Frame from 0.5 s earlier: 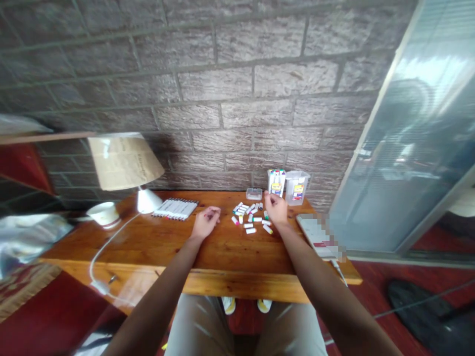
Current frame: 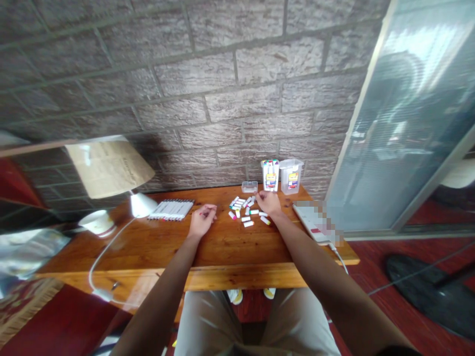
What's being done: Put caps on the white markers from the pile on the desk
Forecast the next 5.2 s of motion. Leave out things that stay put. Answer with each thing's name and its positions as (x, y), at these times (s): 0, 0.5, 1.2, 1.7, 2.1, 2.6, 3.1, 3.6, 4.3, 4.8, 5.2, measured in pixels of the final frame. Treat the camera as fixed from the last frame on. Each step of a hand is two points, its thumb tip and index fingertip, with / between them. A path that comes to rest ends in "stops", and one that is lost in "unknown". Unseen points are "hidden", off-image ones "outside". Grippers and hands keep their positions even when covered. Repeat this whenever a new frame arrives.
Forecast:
white uncapped dual-tip marker: hidden hidden hidden hidden hidden hidden hidden hidden hidden (195, 207) (206, 211)
left hand: (217, 208)/(216, 209) (218, 208)/(217, 211) (218, 208)/(218, 211) (219, 208)/(218, 211) (219, 209)/(218, 211) (218, 209)/(218, 212) (204, 210)/(197, 203) (206, 211)/(197, 206) (209, 212)/(197, 207) (209, 211)/(197, 207) (206, 213)/(206, 209)
right hand: (255, 193)/(256, 200) (265, 190)/(263, 196) (259, 192)/(257, 200) (256, 201)/(248, 199) stops

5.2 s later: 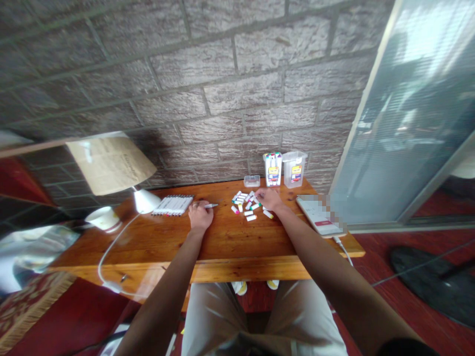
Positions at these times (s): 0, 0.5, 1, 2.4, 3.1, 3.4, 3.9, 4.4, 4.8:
white uncapped dual-tip marker: (209, 206) (213, 206) (217, 205) (218, 212) (221, 214) (219, 214) (222, 207) (226, 211) (231, 203)
left hand: (208, 208)/(209, 204) (211, 205)/(213, 203) (217, 208)/(219, 206) (221, 210)/(215, 208) (223, 212)/(219, 217) (221, 211)/(217, 219) (221, 205)/(221, 213) (224, 210)/(226, 213) (223, 207)/(225, 212)
right hand: (258, 196)/(254, 197) (258, 196)/(255, 196) (258, 195)/(254, 195) (258, 194)/(255, 196) (258, 195)/(255, 195) (258, 195)/(255, 196) (250, 188)/(247, 189) (226, 215)/(223, 206) (233, 206)/(228, 201)

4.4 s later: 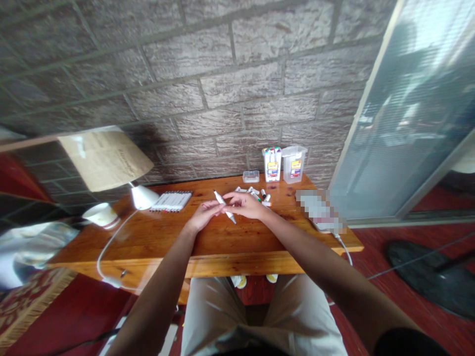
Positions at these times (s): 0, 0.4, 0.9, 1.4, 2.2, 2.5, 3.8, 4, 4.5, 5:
white uncapped dual-tip marker: (225, 207) (230, 198) (247, 185) stops
right hand: (225, 211)/(221, 202) (231, 201)/(226, 197) (247, 185)/(241, 183) (246, 185)/(242, 185) (243, 181)/(241, 187) stops

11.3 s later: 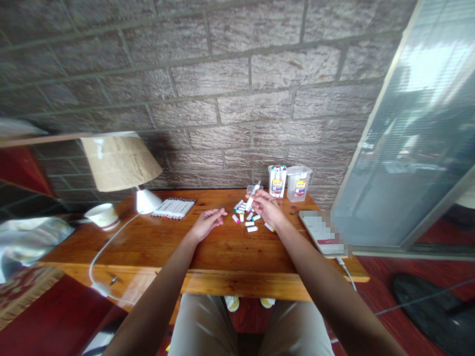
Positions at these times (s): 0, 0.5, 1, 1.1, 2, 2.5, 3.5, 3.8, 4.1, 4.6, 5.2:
white uncapped dual-tip marker: (252, 197) (250, 198) (250, 200) (250, 200) (249, 203) (244, 214) (250, 210) (256, 202) stops
right hand: (252, 197)/(256, 197) (250, 198)/(249, 194) (250, 198)/(247, 194) (250, 198)/(247, 194) (248, 204)/(246, 198) (245, 220)/(242, 212) (250, 206)/(248, 201) (255, 194)/(254, 196) (257, 192)/(255, 194) (256, 192)/(254, 195) (254, 195)/(253, 196)

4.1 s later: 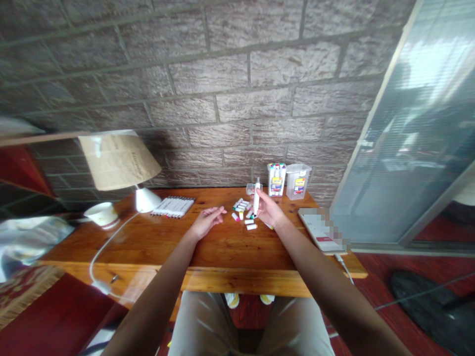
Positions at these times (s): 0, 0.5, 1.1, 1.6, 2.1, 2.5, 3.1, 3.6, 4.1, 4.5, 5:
white uncapped dual-tip marker: (256, 198) (256, 198) (254, 199) (253, 200) (253, 200) (252, 200) (251, 200) (247, 201) (230, 203) (224, 204) (225, 204)
left hand: (224, 209)/(226, 213) (223, 209)/(226, 213) (223, 208)/(226, 213) (224, 208)/(226, 213) (223, 209)/(226, 213) (224, 209)/(226, 213) (224, 209)/(227, 213) (232, 189)/(235, 193) (230, 193)/(239, 198) (221, 194)/(230, 200) (223, 200)/(235, 204)
right hand: (256, 190)/(254, 192) (255, 190)/(254, 193) (253, 193)/(253, 194) (252, 194)/(251, 195) (252, 194)/(251, 195) (252, 194)/(250, 195) (251, 195)/(249, 194) (245, 194)/(241, 194) (228, 198)/(224, 200) (225, 207)/(221, 206) (224, 208)/(223, 205)

